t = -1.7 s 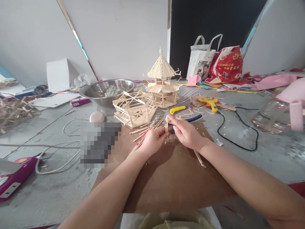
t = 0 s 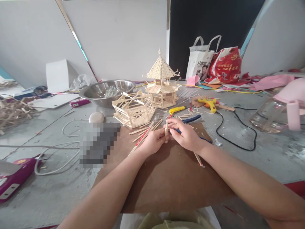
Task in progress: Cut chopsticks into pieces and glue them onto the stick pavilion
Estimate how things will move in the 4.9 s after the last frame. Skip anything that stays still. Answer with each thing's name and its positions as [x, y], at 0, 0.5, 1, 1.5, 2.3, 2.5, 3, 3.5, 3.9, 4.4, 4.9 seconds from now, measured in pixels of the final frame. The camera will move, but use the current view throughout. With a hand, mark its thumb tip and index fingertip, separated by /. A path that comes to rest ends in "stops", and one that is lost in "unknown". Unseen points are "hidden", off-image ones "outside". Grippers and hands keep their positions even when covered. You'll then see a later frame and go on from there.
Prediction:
blue-handled cutters: [188, 122] [188, 122] [188, 122] [188, 122] [182, 129] [179, 122] [174, 123] [172, 127] stops
short wooden chopstick piece: [167, 130] [167, 131] [167, 131] [167, 131] [160, 126] [157, 122] [156, 121] [161, 123] [162, 123] [164, 122] [164, 123]
left hand: [170, 138]/[170, 140] [170, 137]/[170, 140] [169, 138]/[168, 142] [169, 138]/[167, 142] [162, 132]/[162, 137] [158, 129]/[156, 136] [154, 127]/[154, 132] [156, 130]/[156, 130] [157, 131]/[156, 132] [159, 131]/[159, 132] [161, 132]/[159, 135]
right hand: [172, 131]/[166, 121] [169, 131]/[168, 118] [167, 131]/[169, 122] [167, 132]/[169, 123] [182, 135]/[180, 119] [180, 129]/[180, 118] [179, 131]/[175, 116] [175, 133]/[173, 121] [179, 132]/[174, 121] [170, 130]/[176, 124] [171, 126]/[177, 125]

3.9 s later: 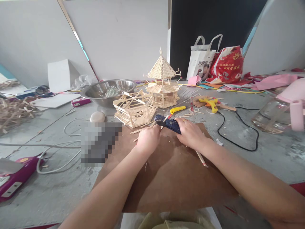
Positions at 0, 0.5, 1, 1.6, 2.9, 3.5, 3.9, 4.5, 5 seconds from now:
left hand: [158, 131]/[157, 131] [160, 131]/[160, 131] [162, 132]/[159, 135] [162, 132]/[161, 135] [160, 133]/[161, 131] [160, 130]/[161, 131] [162, 132]/[162, 136] stops
right hand: [180, 132]/[175, 121] [171, 129]/[177, 124] [172, 125]/[178, 125] [173, 125]/[179, 125] [178, 130]/[175, 119] stops

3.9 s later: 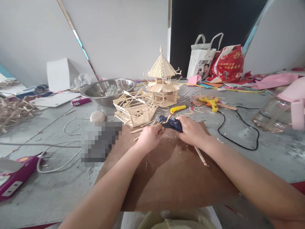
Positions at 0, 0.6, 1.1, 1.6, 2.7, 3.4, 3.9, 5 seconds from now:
left hand: [162, 131]/[162, 135] [163, 132]/[163, 134] [162, 132]/[163, 136] [162, 132]/[162, 136] [162, 127]/[162, 124] [170, 129]/[168, 136] [169, 129]/[172, 135] [168, 130]/[168, 137]
right hand: [181, 130]/[176, 121] [181, 130]/[177, 122] [180, 131]/[178, 123] [180, 131]/[179, 125] [179, 128]/[181, 125] [176, 132]/[172, 120] [176, 133]/[173, 122] [175, 133]/[173, 123]

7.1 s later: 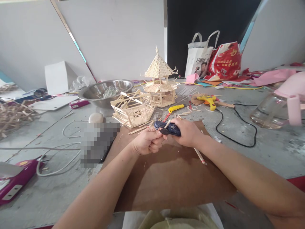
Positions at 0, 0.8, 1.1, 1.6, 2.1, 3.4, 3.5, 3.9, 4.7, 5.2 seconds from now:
blue-handled cutters: [173, 129] [171, 125] [172, 126] [173, 127] [171, 126] [171, 128] [170, 126] [170, 121] [174, 122] [179, 118]
short wooden chopstick piece: [165, 127] [163, 122] [164, 123] [165, 124] [163, 122] hidden hidden [162, 120] [167, 126] [165, 125]
chopstick pair in red-printed wrapper: [198, 153] [198, 153] [198, 153] [198, 153] [198, 153] [198, 153] [198, 153] [198, 153] [198, 153] [188, 147]
left hand: [162, 133]/[163, 139] [164, 127]/[165, 130] [166, 127]/[168, 131] [164, 129]/[165, 134] [163, 125]/[164, 131] [165, 128]/[166, 132] [163, 127]/[165, 130] [164, 126]/[166, 128] [166, 130]/[168, 137] [161, 130]/[161, 132]
right hand: [173, 134]/[170, 125] [173, 130]/[174, 126] [174, 131]/[173, 125] [172, 132]/[172, 126] [170, 130]/[174, 127] [165, 126]/[176, 136] [166, 133]/[174, 130] [175, 128]/[166, 115] [178, 126]/[170, 111] [176, 121]/[176, 112]

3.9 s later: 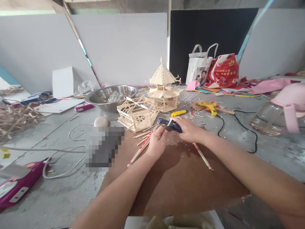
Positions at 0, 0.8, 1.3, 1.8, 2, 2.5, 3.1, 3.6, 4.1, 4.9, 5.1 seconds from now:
blue-handled cutters: [175, 126] [179, 127] [183, 123] [186, 124] stops
short wooden chopstick piece: [168, 125] [173, 130] [169, 130] [170, 135] [170, 135] [165, 131] hidden hidden hidden hidden hidden
chopstick pair in red-printed wrapper: [201, 154] [201, 154] [192, 151] [192, 154] stops
left hand: [170, 130]/[171, 133] [171, 134]/[173, 141] [166, 134]/[165, 136] [169, 137]/[166, 141] [169, 137]/[166, 141] [166, 133]/[167, 133] [146, 128]/[147, 124] [150, 131]/[150, 133] [154, 134]/[153, 136] [145, 132]/[146, 134] [148, 126]/[147, 128]
right hand: [179, 132]/[170, 120] [182, 131]/[174, 116] [180, 125]/[180, 117] [173, 134]/[173, 135] [173, 135]/[174, 137] [178, 127]/[178, 130] [181, 126]/[177, 123] [179, 129]/[176, 127] [177, 134]/[175, 132] stops

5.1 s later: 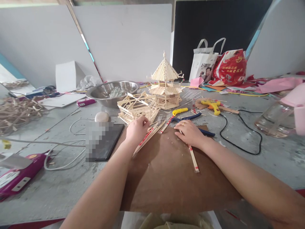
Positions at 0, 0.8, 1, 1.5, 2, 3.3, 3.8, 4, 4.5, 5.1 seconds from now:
short wooden chopstick piece: hidden [124, 86] [123, 84] [127, 91] [124, 87] [131, 94] [127, 94] [125, 93] [127, 95] [126, 96]
yellow hot glue gun: [212, 105] [212, 105] [212, 105] [212, 105] [212, 105] [212, 105] [210, 106] [209, 105] [212, 89] [158, 96]
hexagonal stick frame: [139, 111] [139, 111] [139, 111] [139, 111] [139, 111] [139, 115] stops
left hand: [148, 123]/[147, 125] [129, 94]/[128, 98] [127, 91]/[127, 94] [128, 96]/[128, 99] [129, 90]/[128, 95] [135, 99]/[132, 103] [132, 98]/[130, 100] [130, 96]/[129, 98] [127, 94]/[127, 101] [124, 91]/[124, 97]
right hand: [176, 133]/[174, 130] [173, 139]/[169, 138] [177, 131]/[173, 130] [187, 117]/[184, 118] [186, 107]/[184, 109] [160, 108]/[158, 105] [207, 107]/[213, 109] [206, 106]/[212, 108] [206, 95]/[206, 96] [153, 104]/[154, 107]

